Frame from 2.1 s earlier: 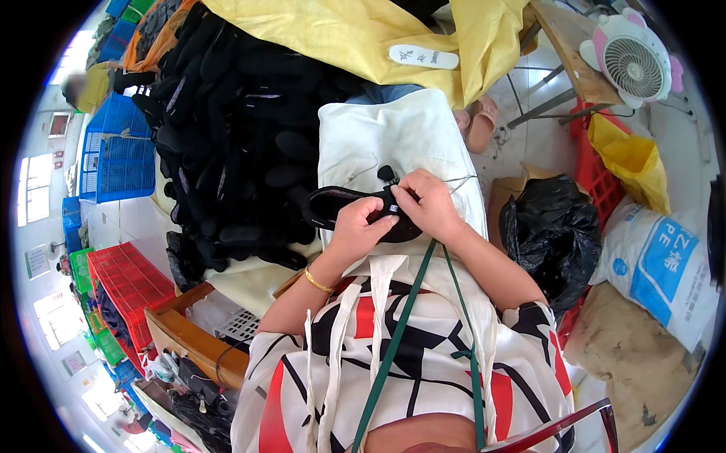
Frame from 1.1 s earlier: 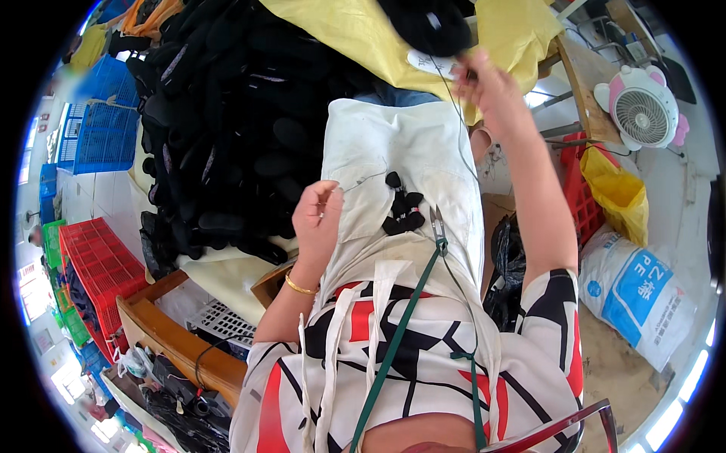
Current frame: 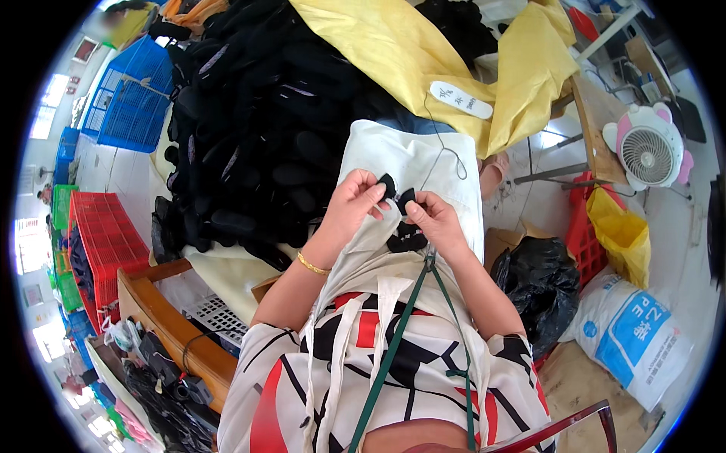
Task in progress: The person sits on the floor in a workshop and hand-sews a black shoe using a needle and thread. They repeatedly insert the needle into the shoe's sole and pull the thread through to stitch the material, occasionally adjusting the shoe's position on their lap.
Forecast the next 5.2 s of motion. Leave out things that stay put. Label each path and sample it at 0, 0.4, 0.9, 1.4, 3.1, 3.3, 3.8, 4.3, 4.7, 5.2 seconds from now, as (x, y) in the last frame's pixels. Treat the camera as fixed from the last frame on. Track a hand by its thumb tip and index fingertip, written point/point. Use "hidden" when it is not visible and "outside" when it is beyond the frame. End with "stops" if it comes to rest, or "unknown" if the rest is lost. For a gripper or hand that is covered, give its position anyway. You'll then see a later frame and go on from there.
small black fabric bow: (396, 194) (391, 200) (373, 217) (385, 213) (387, 234) (365, 223) (344, 216) (372, 233) (379, 237) (378, 240)
thread snips: (431, 251) (431, 251) (431, 251) (431, 251) (431, 251) (431, 251) (437, 258) (405, 246) (406, 257) (402, 260)
left hand: (381, 186)/(379, 187) (372, 218)/(368, 227) (370, 220)/(375, 232) (344, 215)/(351, 218) (381, 229)/(382, 238) (359, 219)/(363, 228) (335, 210)/(344, 218) (358, 226)/(375, 230) (365, 229)/(384, 235) (367, 231)/(381, 239)
right hand: (410, 205)/(407, 203) (402, 209)/(406, 205) (388, 228)/(390, 221) (401, 217)/(397, 217) (399, 223)/(401, 228) (405, 230)/(418, 230) (440, 247)/(434, 245) (402, 253)/(404, 247) (399, 260)/(405, 256) (401, 256)/(405, 258)

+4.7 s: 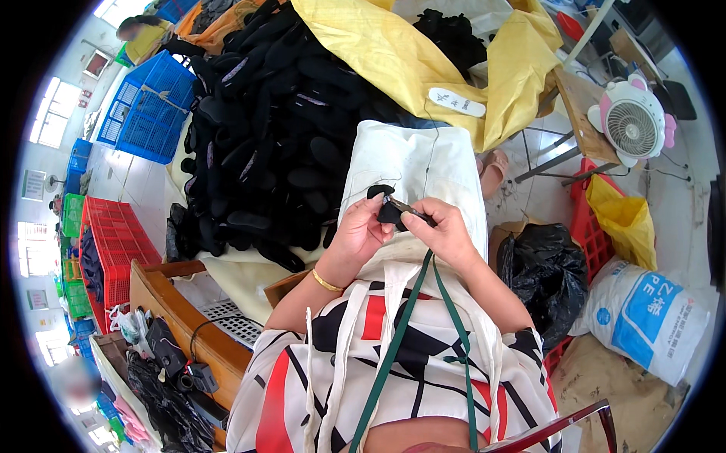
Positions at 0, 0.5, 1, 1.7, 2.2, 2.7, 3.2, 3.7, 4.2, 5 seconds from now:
small black fabric bow: (386, 202) (386, 204) (389, 207) (376, 191) (399, 203) (397, 212) (395, 228) (392, 233) (398, 246) (400, 258)
thread snips: (411, 211) (407, 210) (410, 212) (413, 225) (403, 234) stops
needle with black thread: (431, 156) (431, 156) (431, 156) (431, 156) (431, 156) (431, 156) (431, 156) (429, 170) (431, 180) (423, 180)
left hand: (374, 196)/(390, 200) (375, 196)/(388, 203) (377, 199)/(389, 209) (372, 193)/(377, 192) (370, 192)/(385, 197) (395, 217)/(396, 209) (392, 227)/(398, 226) (391, 240)/(392, 228) (393, 250)/(395, 237) (396, 261)/(399, 250)
right hand: (405, 219)/(410, 219) (407, 217)/(411, 223) (405, 219)/(410, 221) (404, 229)/(408, 224) (413, 206)/(415, 197) (409, 213)/(408, 206) (407, 222)/(403, 222) (424, 217)/(419, 215) (422, 246)/(412, 241) (413, 254)/(408, 255)

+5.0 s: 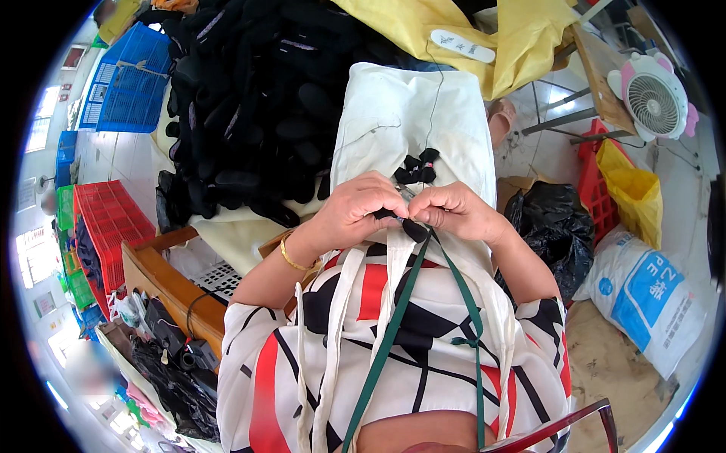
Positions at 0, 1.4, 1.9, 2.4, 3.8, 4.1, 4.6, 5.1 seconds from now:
black shoe: hidden hidden hidden hidden (239, 180) (237, 181) (263, 136) (366, 151)
small black fabric bow: (403, 222) (406, 220) (394, 195) (392, 179) (453, 150) (455, 153) (507, 119) (439, 126)
needle with black thread: (430, 130) (430, 127) (426, 122) (433, 112) hidden hidden (472, 136) (453, 111)
left hand: (398, 225)/(402, 213) (406, 228)/(406, 214) (401, 206)/(400, 195) (394, 187)/(393, 176) (260, 178)/(262, 180) (249, 180)/(249, 190) (286, 162)/(272, 157) (365, 171)/(362, 163)
right hand: (417, 216)/(411, 218) (419, 217)/(408, 210) (414, 201)/(413, 184) (430, 179)/(426, 185) (458, 143)/(455, 145) (463, 147)/(459, 149) (520, 129)/(515, 133) (456, 131)/(452, 135)

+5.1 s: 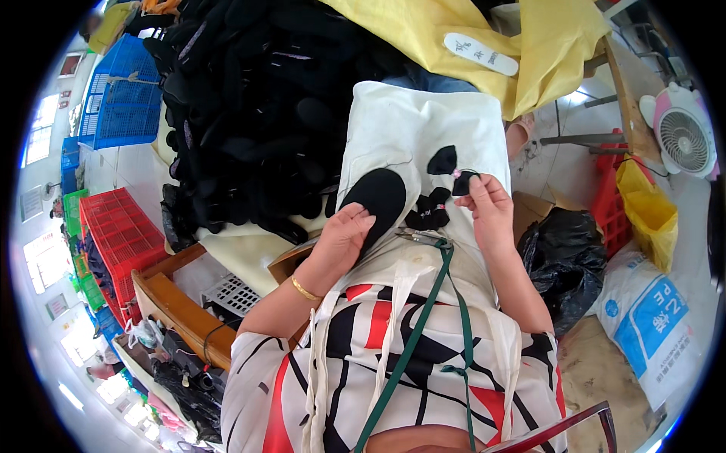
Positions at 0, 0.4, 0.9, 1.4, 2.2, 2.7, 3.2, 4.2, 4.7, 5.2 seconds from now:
black shoe: (372, 206) (375, 199) (378, 199) (377, 198) (376, 199) (368, 203) (366, 212) (437, 188) (451, 186) (449, 190)
small black fabric bow: (455, 171) hidden hidden hidden hidden hidden hidden hidden (444, 202) (424, 214)
needle with black thread: (474, 178) (396, 210) (395, 208) (393, 207) (394, 210) (389, 202) (397, 182) (513, 207) (479, 209) (486, 212)
left hand: (372, 223)/(368, 211) (377, 200)/(381, 194) (381, 200)/(384, 198) (382, 201)/(385, 199) (381, 200)/(383, 206) (385, 205)/(391, 205) (396, 219)/(404, 214) (433, 195)/(415, 194) (441, 207)/(434, 197) (436, 221)/(428, 215)
right hand: (474, 179)/(469, 182) (395, 225)/(395, 218) (403, 217)/(401, 218) (402, 217)/(399, 219) (401, 213)/(399, 213) (397, 208)/(401, 206) (394, 199)/(396, 192) (554, 201)/(553, 188) (483, 214)/(489, 219) (493, 213)/(500, 222)

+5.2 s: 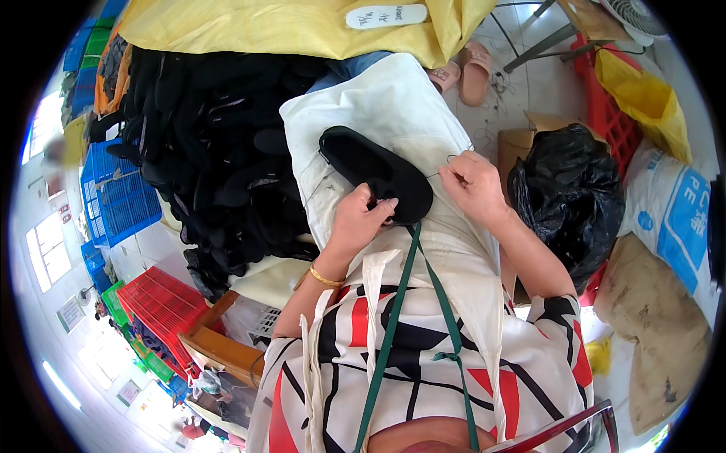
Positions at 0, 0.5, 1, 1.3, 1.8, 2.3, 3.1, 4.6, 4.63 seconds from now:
black shoe: (377, 172) (378, 164) (378, 164) (378, 164) (378, 164) (366, 163) (356, 165) (344, 173) (343, 174)
small black fabric bow: (380, 200) (385, 193) (389, 190) (390, 192) (388, 192) (402, 196) (408, 187) (366, 203) (364, 204)
needle with black thread: (438, 173) (444, 167) (405, 187) (399, 191) (399, 191) (407, 190) (414, 185) (438, 172) (435, 171)
left hand: (393, 202)/(386, 200) (385, 188)/(391, 185) (378, 187)/(390, 184) (377, 187)/(389, 186) (377, 187)/(388, 185) (392, 191)/(393, 187) (397, 185)/(400, 185) (376, 205)/(376, 200) (376, 206)/(376, 202)
right hand: (446, 172)/(458, 178) (460, 162)/(464, 165) (420, 191)/(415, 187) (413, 194)/(406, 191) (413, 194)/(406, 190) (411, 193)/(410, 194) (420, 189)/(413, 190) (371, 194)/(372, 190) (368, 196)/(371, 193)

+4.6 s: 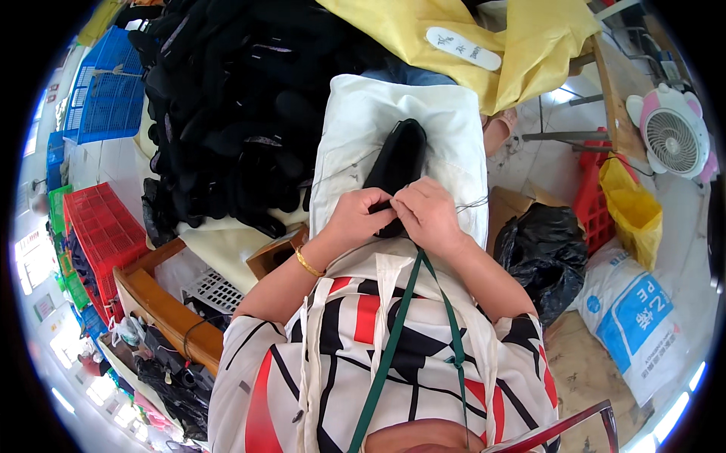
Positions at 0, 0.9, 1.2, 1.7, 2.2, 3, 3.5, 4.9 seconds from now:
small black fabric bow: (382, 206) (384, 218) (383, 218) (391, 224) (390, 224) (392, 228) hidden hidden
needle with black thread: (468, 204) (490, 236) (474, 220) (401, 214) (397, 213) (455, 196) (457, 189) hidden
left hand: (394, 212)/(394, 208) (386, 222)/(387, 213) (383, 222)/(387, 212) (372, 230)/(385, 221) (374, 230)/(386, 220) (377, 230)/(389, 221) (372, 226)/(382, 217) (391, 207)/(393, 189)
right hand: (397, 201)/(403, 199) (678, 279)/(672, 276) (630, 214)/(632, 210) (409, 219)/(405, 215) (407, 218)/(404, 214) (393, 205)/(395, 198) (376, 200)/(378, 199) (559, 95)/(559, 101)

